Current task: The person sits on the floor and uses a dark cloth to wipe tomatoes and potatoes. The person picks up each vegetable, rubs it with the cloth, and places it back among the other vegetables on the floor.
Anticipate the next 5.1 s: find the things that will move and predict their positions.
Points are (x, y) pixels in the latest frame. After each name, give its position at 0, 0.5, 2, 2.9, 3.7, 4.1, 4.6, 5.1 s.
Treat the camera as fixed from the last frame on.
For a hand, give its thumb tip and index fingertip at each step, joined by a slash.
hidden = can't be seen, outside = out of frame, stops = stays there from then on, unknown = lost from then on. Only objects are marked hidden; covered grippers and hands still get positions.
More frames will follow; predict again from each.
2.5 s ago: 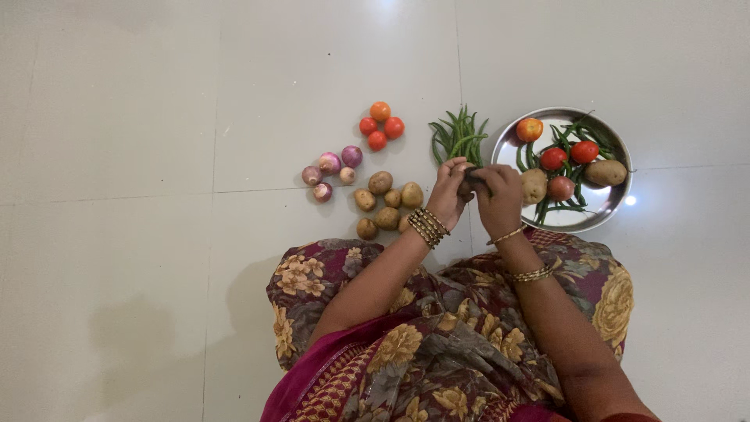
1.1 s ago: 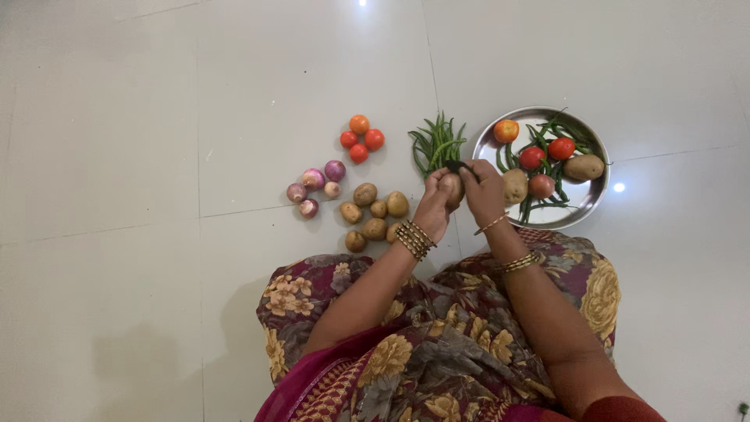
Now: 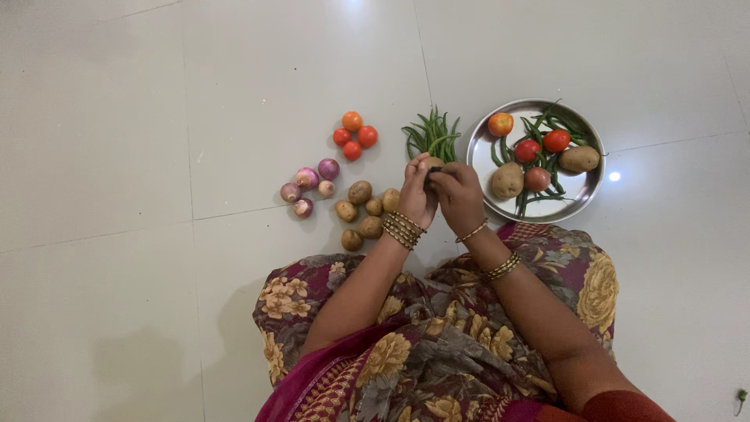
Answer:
brown potato: (431, 168) (446, 176) (431, 164) (427, 162) (446, 176) (423, 165) (428, 167) (430, 164)
dark cloth: (434, 175) (456, 157) (448, 163) (428, 176) (451, 157) (426, 175) stops
left hand: (421, 162)/(426, 153) (447, 173)/(441, 158) (430, 156)/(427, 147) (418, 156)/(420, 149) (451, 174)/(440, 156) (413, 159)/(419, 151) (412, 158)/(427, 153) (409, 154)/(431, 152)
right hand: (437, 184)/(435, 175) (461, 162)/(457, 159) (449, 164)/(453, 156) (430, 187)/(430, 178) (458, 156)/(455, 160) (429, 182)/(431, 174) stops

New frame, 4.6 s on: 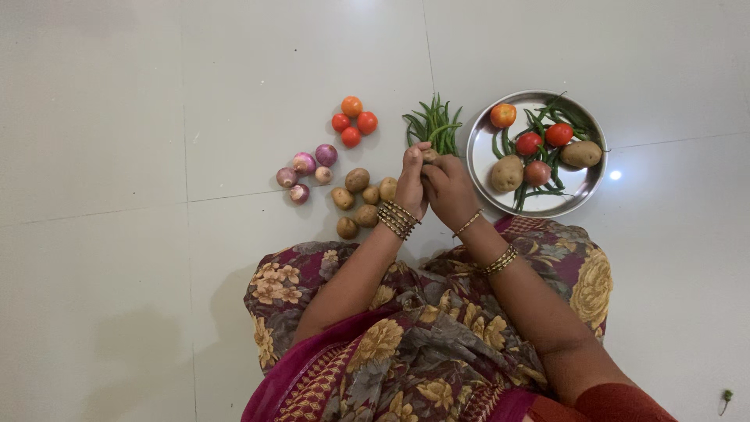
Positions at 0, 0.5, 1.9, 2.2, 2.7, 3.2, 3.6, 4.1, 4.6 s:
brown potato: (429, 158) (430, 156) (425, 155) (437, 175) (440, 168) (421, 155) (446, 172) (439, 166) (431, 151)
dark cloth: (425, 175) (425, 172) (424, 169) (437, 157) (448, 147) (424, 167) (447, 150) (447, 151) (432, 162)
left hand: (413, 149)/(428, 144) (409, 145)/(432, 143) (411, 149)/(417, 141) (424, 152)/(437, 149) (439, 160)/(437, 149) (407, 147)/(418, 140) (443, 159)/(445, 151) (425, 149)/(434, 142) (416, 145)/(426, 136)
right hand: (423, 179)/(422, 169) (425, 177)/(427, 167) (425, 180)/(424, 172) (444, 163)/(443, 154) (455, 153)/(455, 149) (431, 175)/(431, 167) (457, 149)/(456, 148) (452, 157)/(454, 150) (436, 174)/(434, 169)

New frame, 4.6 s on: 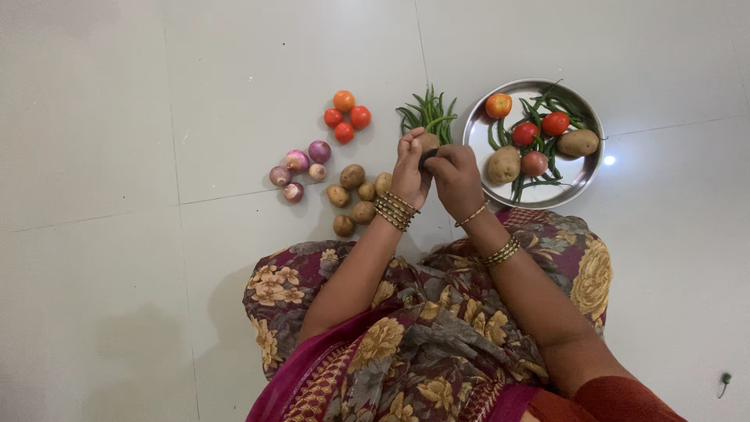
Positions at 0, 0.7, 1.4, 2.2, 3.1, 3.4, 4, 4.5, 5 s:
brown potato: (427, 144) (433, 158) (438, 161) (424, 146) (416, 146) (432, 157) stops
dark cloth: (428, 156) (433, 147) (444, 137) (432, 148) (424, 161) (438, 148) (428, 145) (429, 147) (438, 140)
left hand: (412, 138)/(422, 129) (408, 142)/(445, 140) (441, 149)/(443, 140) (415, 139)/(419, 129) (412, 139)/(408, 133) (427, 142)/(432, 138) (412, 140)/(424, 132) (413, 143)/(429, 134) (431, 149)/(427, 139)
right hand: (433, 167)/(430, 163) (440, 160)/(435, 152) (450, 148)/(451, 143) (438, 158)/(437, 149) (432, 167)/(431, 158) (447, 152)/(446, 144) (437, 154)/(436, 146) (437, 155)/(435, 146) (446, 147)/(445, 140)

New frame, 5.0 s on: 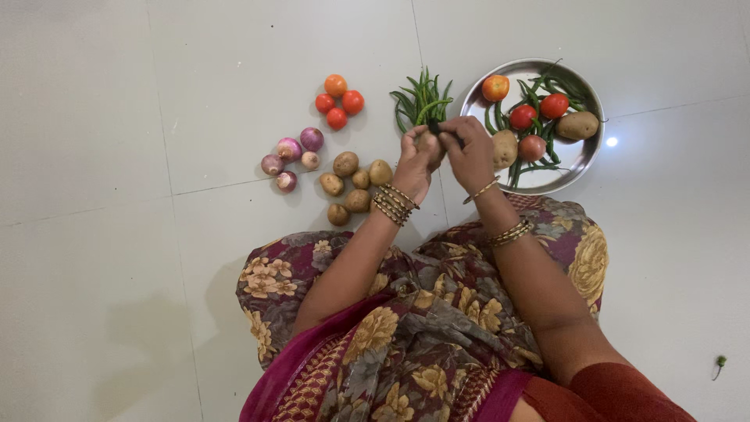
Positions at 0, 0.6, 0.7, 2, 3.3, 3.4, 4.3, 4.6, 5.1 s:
brown potato: (429, 148) (412, 134) (415, 138) (427, 156) (413, 137) (414, 137) (414, 130) (428, 142) (423, 147)
dark cloth: (436, 128) (422, 145) (430, 141) (425, 134) (429, 138) (430, 138) (421, 144) (444, 129) (431, 129)
left hand: (429, 137)/(424, 127) (399, 125)/(406, 123) (403, 127)/(409, 123) (409, 129)/(431, 130) (415, 130)/(412, 121) (417, 130)/(411, 121) (397, 125)/(406, 117) (413, 128)/(426, 114) (407, 128)/(422, 119)
right hand: (444, 135)/(443, 127) (430, 150)/(429, 143) (438, 144)/(438, 136) (432, 142)/(433, 135) (435, 146)/(436, 136) (437, 145)/(439, 136) (424, 157)/(423, 149) (450, 137)/(450, 127) (435, 147)/(431, 142)

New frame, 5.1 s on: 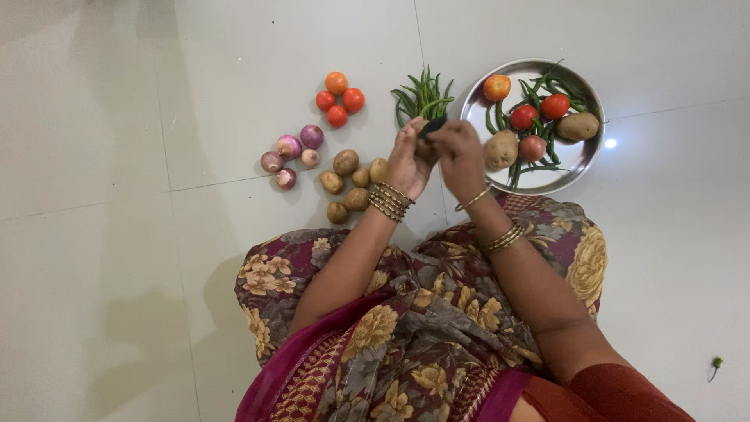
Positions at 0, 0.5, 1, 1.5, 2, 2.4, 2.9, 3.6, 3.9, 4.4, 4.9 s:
brown potato: (425, 143) (428, 133) (435, 149) (431, 144) (413, 132) (425, 140) (428, 141) (430, 145) (435, 146) (416, 131) (423, 143)
dark cloth: (434, 125) (426, 140) (437, 130) (443, 123) (419, 142) (447, 129) (438, 128) (434, 128) (444, 120) (414, 142) (451, 134)
left hand: (409, 123)/(425, 115) (406, 122)/(432, 120) (444, 146)/(436, 131) (432, 136)/(428, 123) (389, 125)/(408, 117) (411, 128)/(420, 121) (421, 132)/(421, 121) (418, 131)/(427, 118) (428, 135)/(434, 121) (377, 121)/(413, 115) (408, 121)/(426, 122)
right hand: (437, 143)/(434, 138) (426, 155)/(424, 149) (451, 131)/(449, 129) (450, 130)/(451, 130) (425, 154)/(425, 146) (447, 139)/(448, 131) (447, 134)/(446, 127) (441, 137)/(440, 128) (448, 127)/(447, 120) (415, 158)/(412, 150) (460, 122)/(458, 116)

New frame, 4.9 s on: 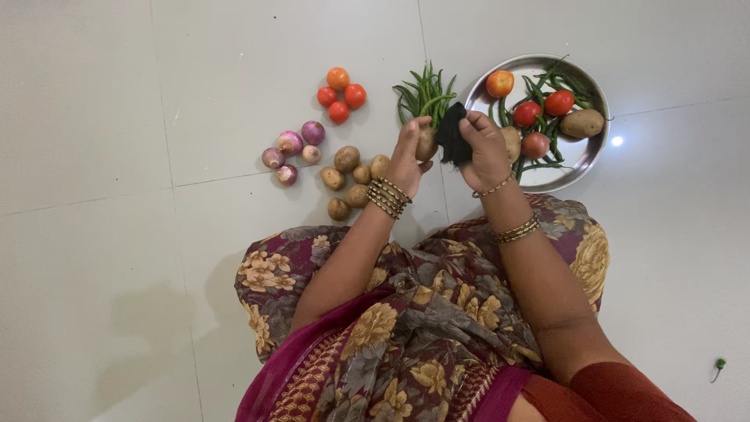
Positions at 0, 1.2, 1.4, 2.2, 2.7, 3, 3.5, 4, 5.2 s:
brown potato: (425, 143) (417, 149) (417, 149) (422, 151) (422, 151) (419, 150) (438, 173) (421, 153) (431, 157)
dark cloth: (454, 135) (442, 132) (437, 132) (441, 139) (442, 140) (448, 142) (459, 130) (426, 135) (433, 140)
left hand: (411, 122)/(429, 122) (419, 128)/(425, 124) (420, 128)/(424, 125) (429, 131)/(433, 130) (427, 127)/(431, 130) (414, 124)/(427, 130) (449, 149)/(449, 158) (407, 125)/(420, 130) (429, 140)/(440, 134)
right hand: (463, 122)/(461, 116) (467, 123)/(463, 118) (466, 117)/(462, 112) (449, 132)/(450, 128) (452, 132)/(454, 126) (457, 130)/(458, 121) (470, 122)/(482, 100) (453, 140)/(438, 138) (438, 143)/(438, 130)

